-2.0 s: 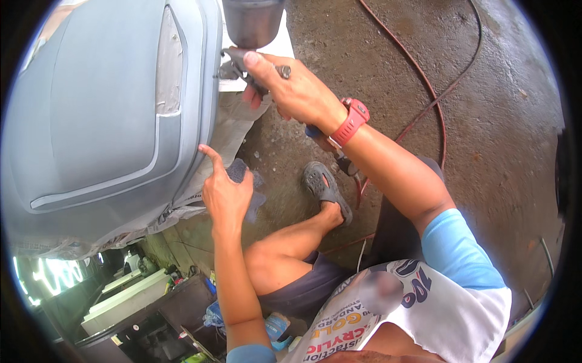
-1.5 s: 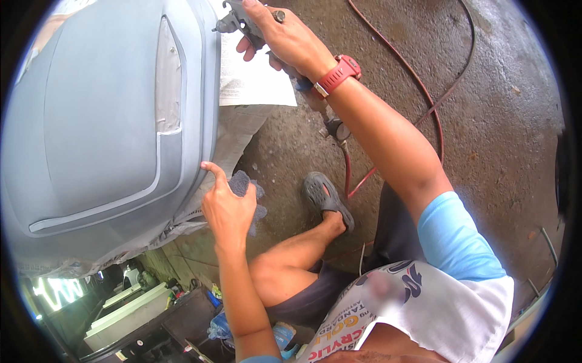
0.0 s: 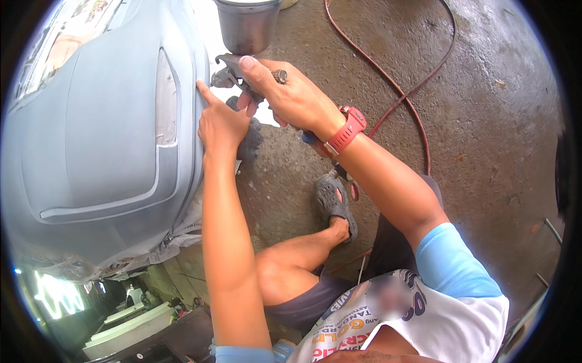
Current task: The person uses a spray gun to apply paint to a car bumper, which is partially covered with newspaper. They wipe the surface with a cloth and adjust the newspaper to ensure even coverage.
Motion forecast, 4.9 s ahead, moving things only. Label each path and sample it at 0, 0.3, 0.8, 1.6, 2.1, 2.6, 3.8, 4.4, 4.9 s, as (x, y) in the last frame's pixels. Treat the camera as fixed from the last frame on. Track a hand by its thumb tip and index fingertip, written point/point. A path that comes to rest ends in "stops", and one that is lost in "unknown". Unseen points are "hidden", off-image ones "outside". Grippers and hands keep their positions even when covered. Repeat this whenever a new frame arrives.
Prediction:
metal paint spray gun with cup: (242, 71) (250, 57) (293, 31) (260, 62) (271, 68) (241, 97) (222, 168) (222, 162) (249, 99)
dark gray cloth: (249, 136) (233, 98) hidden hidden (228, 87) (258, 176) (215, 243) (215, 226) (234, 197)
left hand: (245, 105)/(199, 84) (233, 60)/(204, 59) (229, 17)/(174, 33) (243, 111)/(193, 93) (240, 65)/(210, 53) (241, 148)/(186, 146) (208, 231)/(177, 211) (201, 213)/(174, 220) (234, 186)/(192, 157)
right hand: (239, 61)/(239, 89) (258, 46)/(240, 71) (306, 16)/(269, 38) (259, 68)/(242, 83) (272, 52)/(254, 85) (236, 111)/(229, 121) (222, 188)/(219, 184) (223, 184)/(221, 180) (251, 97)/(239, 114)

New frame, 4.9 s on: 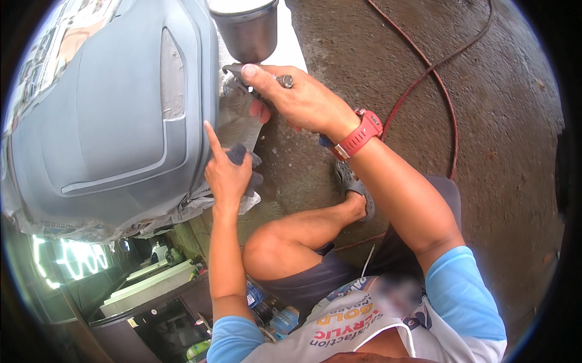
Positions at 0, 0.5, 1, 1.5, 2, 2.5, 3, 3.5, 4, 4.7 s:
metal paint spray gun with cup: (247, 71) (262, 47) (257, 35) outside outside outside outside outside outside outside
dark gray cloth: (246, 163) (253, 112) (258, 56) (258, 33) (262, 83) (254, 45) (248, 11) outside (228, 33) (218, 26)
left hand: (247, 152)/(205, 123) (251, 83)/(200, 59) (255, 23)/(199, 23) (251, 9)/(204, 17) (264, 67)/(225, 59) (254, 32)/(222, 30) outside/(214, 9) outside (241, 14)/(230, 33) (237, 6)/(214, 27)
right hand: (242, 70)/(243, 84) (259, 34)/(258, 59) (256, 20)/(252, 44) outside outside/(212, 13) outside outside outside outside outside

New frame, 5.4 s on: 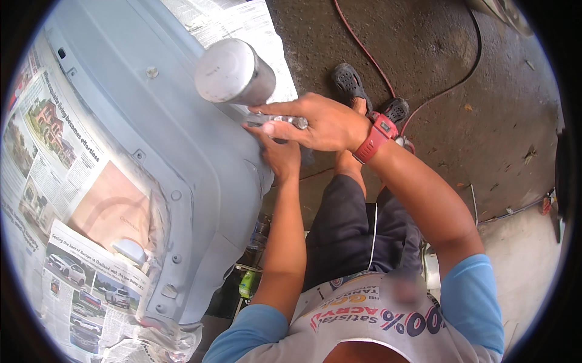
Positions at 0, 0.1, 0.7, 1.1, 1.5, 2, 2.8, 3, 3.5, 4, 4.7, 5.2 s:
metal paint spray gun with cup: (260, 109) (272, 118) (267, 105) (264, 120) (231, 88) (238, 110) (292, 187) (300, 199) (303, 221) (313, 198) (330, 133) (246, 13)
dark gray cloth: (304, 156) (311, 162) (312, 160) (313, 159) (291, 127) (307, 141) (305, 179) (303, 189) (275, 180) (287, 153) (262, 90) (227, 28)
left hand: (291, 127)/(246, 126) (304, 140)/(261, 139) (288, 95)/(256, 85) (299, 124)/(282, 117) (272, 98)/(231, 93) (296, 121)/(247, 120) (301, 172)/(271, 163) (298, 181)/(269, 172) (268, 182)/(251, 174) (277, 161)/(271, 147) (253, 106)/(245, 91) (218, 45)/(202, 39)
right hand: (268, 130)/(258, 113) (277, 137)/(270, 122) (273, 127)/(265, 108) (268, 141)/(263, 127) (233, 108)/(229, 87) (240, 124)/(236, 105) (298, 203)/(290, 181) (303, 213)/(298, 190) (307, 234)/(302, 215) (318, 213)/(313, 192) (338, 156)/(323, 127) (254, 32)/(247, 18)

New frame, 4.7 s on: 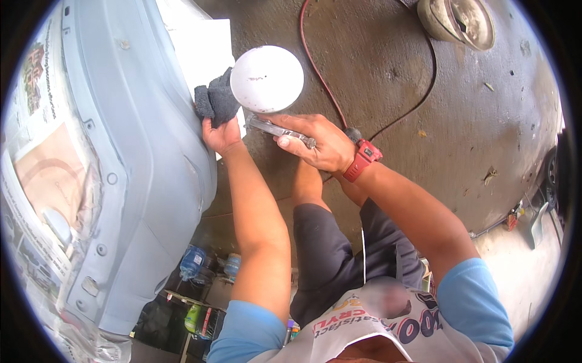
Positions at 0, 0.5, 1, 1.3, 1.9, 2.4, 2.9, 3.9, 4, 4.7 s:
metal paint spray gun with cup: (271, 122) (215, 4) outside hidden hidden hidden hidden hidden hidden hidden
dark gray cloth: (216, 100) (190, 18) outside outside outside hidden hidden hidden hidden outside
left hand: (206, 113)/(201, 100) (187, 48)/(175, 42) (164, 19)/(175, 12) outside outside outside unknown
right hand: (277, 143)/(265, 118) (216, 14)/(215, 11) outside unknown

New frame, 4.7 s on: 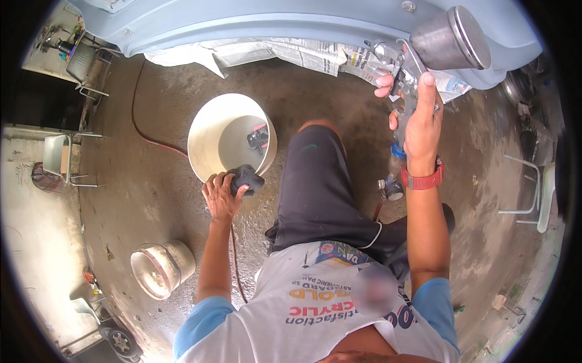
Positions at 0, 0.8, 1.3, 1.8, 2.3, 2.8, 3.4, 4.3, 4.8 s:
metal paint spray gun with cup: (411, 67) (342, 37) (394, 53) (425, 66) (444, 81) (390, 42) (248, 25) (385, 52) (447, 72)
left hand: (248, 184)/(232, 174) (236, 25)/(198, 22) (376, 65)/(357, 29) (264, 34)/(245, 13) (398, 64)/(390, 37) (342, 48)/(346, 21) (193, 43)/(178, 29) (320, 53)/(294, 13) (349, 54)/(337, 15)
right hand: (428, 68)/(397, 56) (346, 33)/(334, 23) (413, 50)/(384, 42) (438, 69)/(411, 62) (459, 83)/(432, 69) (391, 42)/(382, 30) (241, 24)/(247, 18) (386, 60)/(379, 40) (456, 78)/(440, 57)

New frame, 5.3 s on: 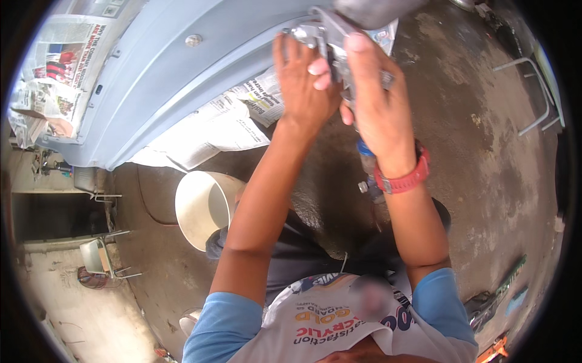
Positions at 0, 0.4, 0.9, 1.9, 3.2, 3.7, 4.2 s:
metal paint spray gun with cup: (338, 42) (323, 68) (371, 51) (414, 49) (456, 60) (447, 50) (466, 61)
left hand: (330, 73)/(322, 38) (221, 94)/(208, 69) (286, 57)/(266, 30) (260, 65)/(286, 31) (354, 42)/(376, 20) (282, 67)/(309, 31) (391, 47)/(397, 25)
right hand: (344, 39)/(325, 27) (330, 71)/(312, 50) (385, 50)/(357, 37) (428, 50)/(398, 41) (472, 62)/(438, 50) (464, 53)/(429, 42) (472, 74)/(460, 53)

